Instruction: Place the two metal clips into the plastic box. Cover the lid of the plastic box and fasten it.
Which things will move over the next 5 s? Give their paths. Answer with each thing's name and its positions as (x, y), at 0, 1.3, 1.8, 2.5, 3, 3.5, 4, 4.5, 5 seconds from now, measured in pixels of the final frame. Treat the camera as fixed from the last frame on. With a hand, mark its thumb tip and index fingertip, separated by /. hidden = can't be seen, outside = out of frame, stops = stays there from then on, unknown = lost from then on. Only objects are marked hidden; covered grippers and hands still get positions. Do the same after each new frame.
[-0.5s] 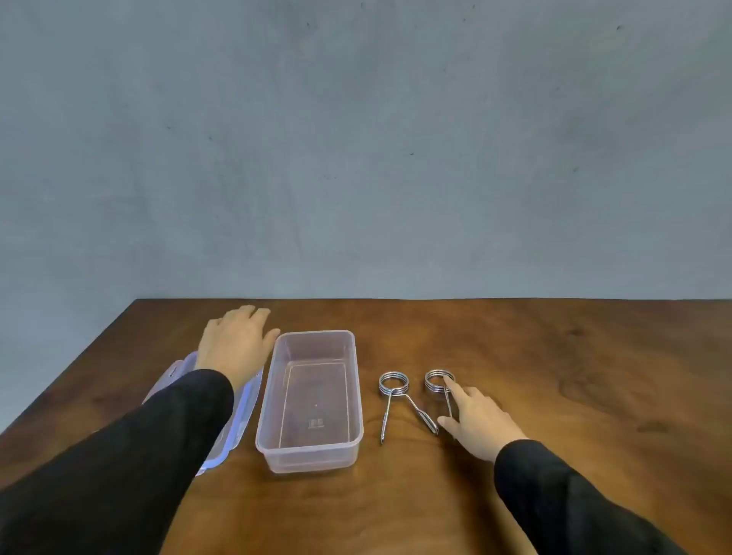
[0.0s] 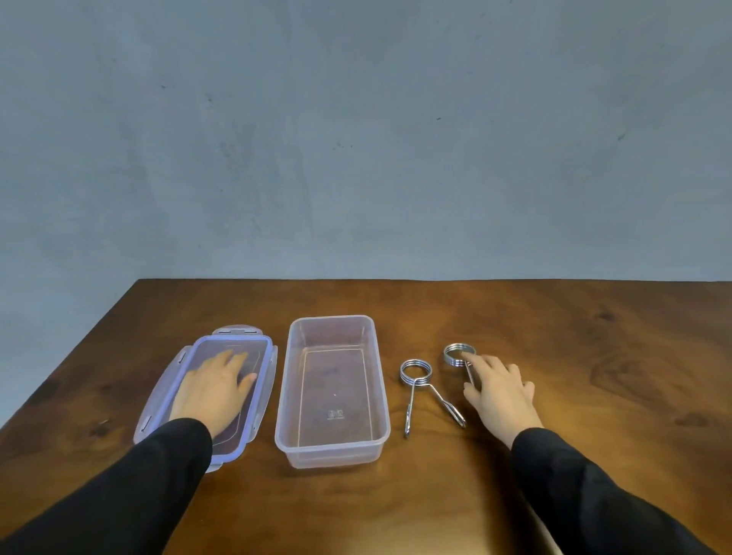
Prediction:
metal spring clip: (467, 366) (324, 368) (330, 374) stops
metal spring clip: (423, 389) (423, 389) (423, 389) (431, 340) (314, 348) (314, 356) (315, 356) (315, 356) (321, 358)
left hand: (251, 373)/(246, 354) (247, 368)/(249, 350) (247, 370)/(248, 353) (248, 370)/(249, 350) (246, 366)/(248, 349) (247, 366)/(249, 349) (248, 367)/(249, 348) (248, 366)/(249, 348) (274, 369)/(257, 370)
right hand: (465, 381)/(464, 353) (310, 382)/(312, 349) (404, 379)/(424, 346) (420, 353)/(428, 325) (315, 355)/(307, 331) (312, 369)/(311, 337) (317, 370)/(310, 340) (313, 374)/(312, 338) (364, 349)/(376, 320)

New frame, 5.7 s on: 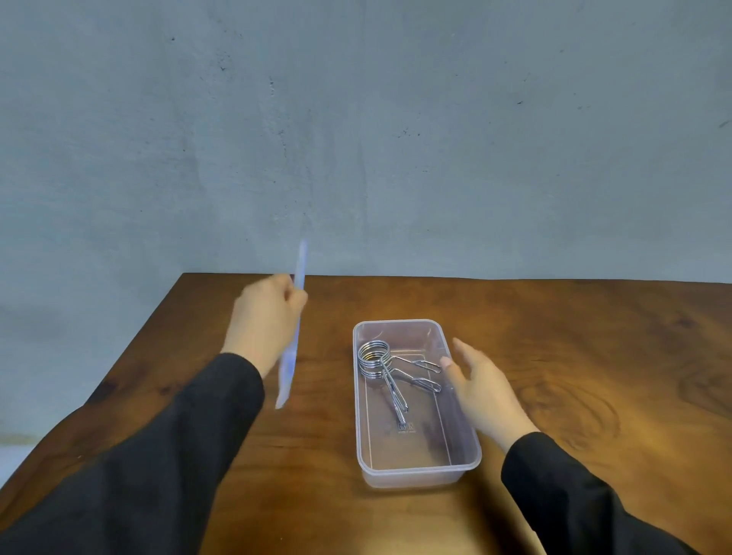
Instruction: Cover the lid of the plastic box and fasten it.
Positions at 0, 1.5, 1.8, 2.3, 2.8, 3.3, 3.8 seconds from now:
clear plastic lid with blue rim: (293, 326) (412, 394) stops
left hand: (288, 296)/(284, 313) (346, 380)/(344, 413) (349, 384)/(348, 416) (372, 389)/(351, 357) (377, 392)/(354, 351) (423, 483)/(411, 407) (419, 483)/(414, 415)
right hand: (445, 360)/(449, 340) (466, 363)/(459, 372) (465, 366)/(464, 365) (456, 381)/(434, 367) (465, 361)/(470, 340) (391, 326)/(393, 316) (395, 324)/(394, 314)

